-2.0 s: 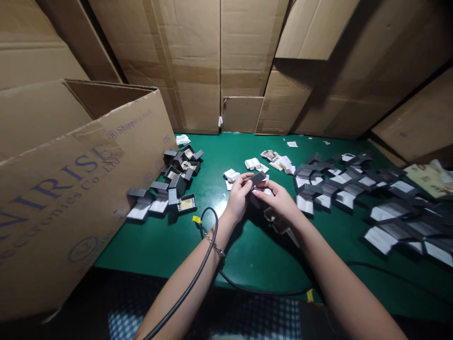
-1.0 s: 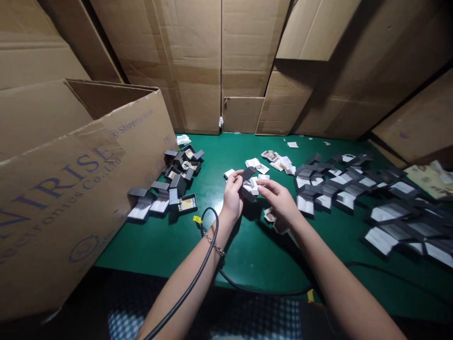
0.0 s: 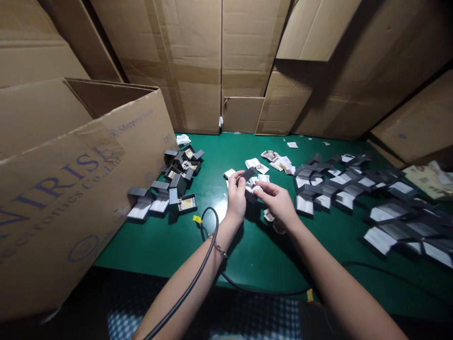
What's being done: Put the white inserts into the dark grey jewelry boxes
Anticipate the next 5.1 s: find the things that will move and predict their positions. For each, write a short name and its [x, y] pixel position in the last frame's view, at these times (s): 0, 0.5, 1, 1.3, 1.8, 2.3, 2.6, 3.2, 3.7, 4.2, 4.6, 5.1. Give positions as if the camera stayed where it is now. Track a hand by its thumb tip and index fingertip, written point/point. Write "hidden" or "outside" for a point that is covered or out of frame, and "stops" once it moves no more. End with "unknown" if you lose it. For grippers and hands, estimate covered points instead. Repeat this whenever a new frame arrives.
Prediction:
dark grey jewelry box: [245, 184] [242, 183] [249, 186] [250, 186] [250, 185] [247, 186] [246, 185] [245, 184] [242, 182] [245, 181] [251, 183] [300, 187]
white cushion insert: [252, 188] [245, 186] [247, 192] [247, 193] [248, 193] [247, 192] [245, 190] [245, 191] [242, 185] [245, 183] [251, 184] hidden
right hand: [252, 190]/[252, 183] [254, 186]/[248, 186] [249, 196]/[245, 193] [249, 196]/[244, 193] [249, 196]/[247, 197] [252, 195]/[248, 196] [253, 195]/[249, 195] [253, 194]/[252, 195] [250, 198]/[245, 190] [256, 195]/[246, 187] [256, 196]/[248, 184] [309, 206]/[293, 190]

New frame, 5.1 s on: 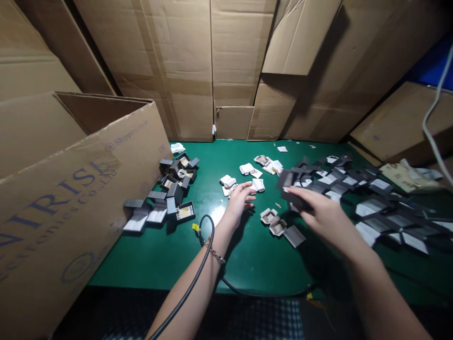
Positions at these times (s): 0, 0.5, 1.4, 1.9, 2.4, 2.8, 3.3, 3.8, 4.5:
dark grey jewelry box: [292, 190] [343, 225] hidden hidden hidden hidden hidden hidden hidden
dark grey jewelry box: [180, 212] [180, 212] [180, 212] [183, 214] [257, 181] [246, 188] [235, 183] [235, 186] [242, 187]
flat white lid insert: [294, 236] [294, 236] [294, 236] [294, 236] [294, 236] [294, 236] [294, 236] [294, 236] [293, 218]
black cable: [265, 297] [265, 297] [265, 297] [265, 297] [265, 297] [265, 297] [252, 283] [261, 268] [261, 268]
left hand: [254, 189]/[253, 184] [254, 194]/[257, 191] [253, 199]/[262, 200] [264, 208]/[269, 205] [253, 187]/[261, 189] [234, 178]/[246, 179] [223, 175]/[236, 177] [224, 178]/[241, 180] [230, 178]/[244, 179]
right hand: [302, 207]/[286, 193] [333, 238]/[331, 224] [244, 195]/[236, 190] [196, 219]/[189, 211] [259, 197]/[266, 187] [249, 214]/[259, 198] [246, 283]/[246, 285] [259, 221]/[262, 222] [293, 218]/[296, 221]

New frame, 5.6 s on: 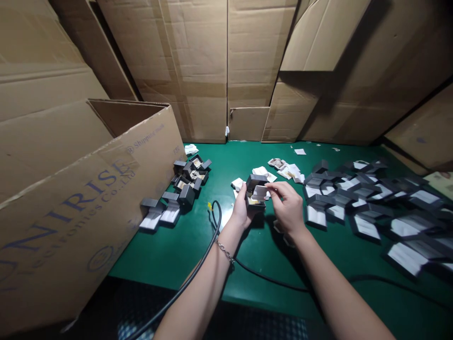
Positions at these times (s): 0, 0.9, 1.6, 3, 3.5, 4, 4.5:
dark grey jewelry box: [256, 193] [258, 194] [261, 195] [265, 196] stops
left hand: [244, 182]/[258, 185] [248, 184]/[258, 186] [251, 186]/[260, 187] [255, 188]/[262, 189] stops
right hand: [272, 189]/[264, 188] [266, 191]/[258, 190] [265, 192]/[261, 190] [270, 192]/[283, 174] [266, 192]/[278, 175] [266, 194]/[274, 176] [265, 195]/[272, 176]

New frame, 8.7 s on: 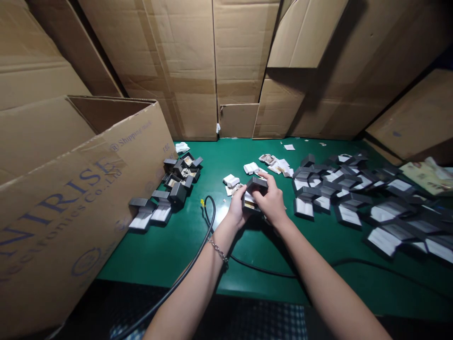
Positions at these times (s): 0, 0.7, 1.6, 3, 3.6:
dark grey jewelry box: [255, 194] [255, 194] [255, 194] [245, 186] [240, 185]
right hand: [255, 189]/[256, 175] [257, 190]/[256, 175] [256, 190]/[255, 175] [240, 199]/[237, 189] [237, 201]/[234, 196]

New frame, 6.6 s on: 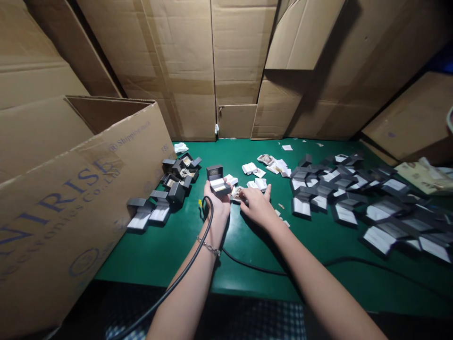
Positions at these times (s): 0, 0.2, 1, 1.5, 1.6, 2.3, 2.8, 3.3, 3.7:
dark grey jewelry box: [218, 180] [233, 183] [221, 178] [225, 177] [226, 178] stops
flat white lid insert: [217, 182] [233, 188] [222, 181] [224, 179] [225, 179] stops
white cushion insert: [258, 185] [258, 185] [258, 185] [250, 188] [250, 188] [244, 191] [249, 191] stops
left hand: [209, 179]/[221, 175] [224, 177]/[238, 177] [213, 176]/[226, 171] [216, 176]/[230, 171] [217, 176]/[232, 171] [217, 176]/[232, 171] [219, 176]/[236, 174] stops
right hand: [245, 202]/[240, 200] [239, 205]/[239, 198] [241, 206]/[237, 198] [252, 181]/[249, 181] [254, 180]/[250, 180] [246, 184]/[247, 181] [252, 179]/[248, 181] [246, 186]/[252, 182] [250, 181]/[254, 178]

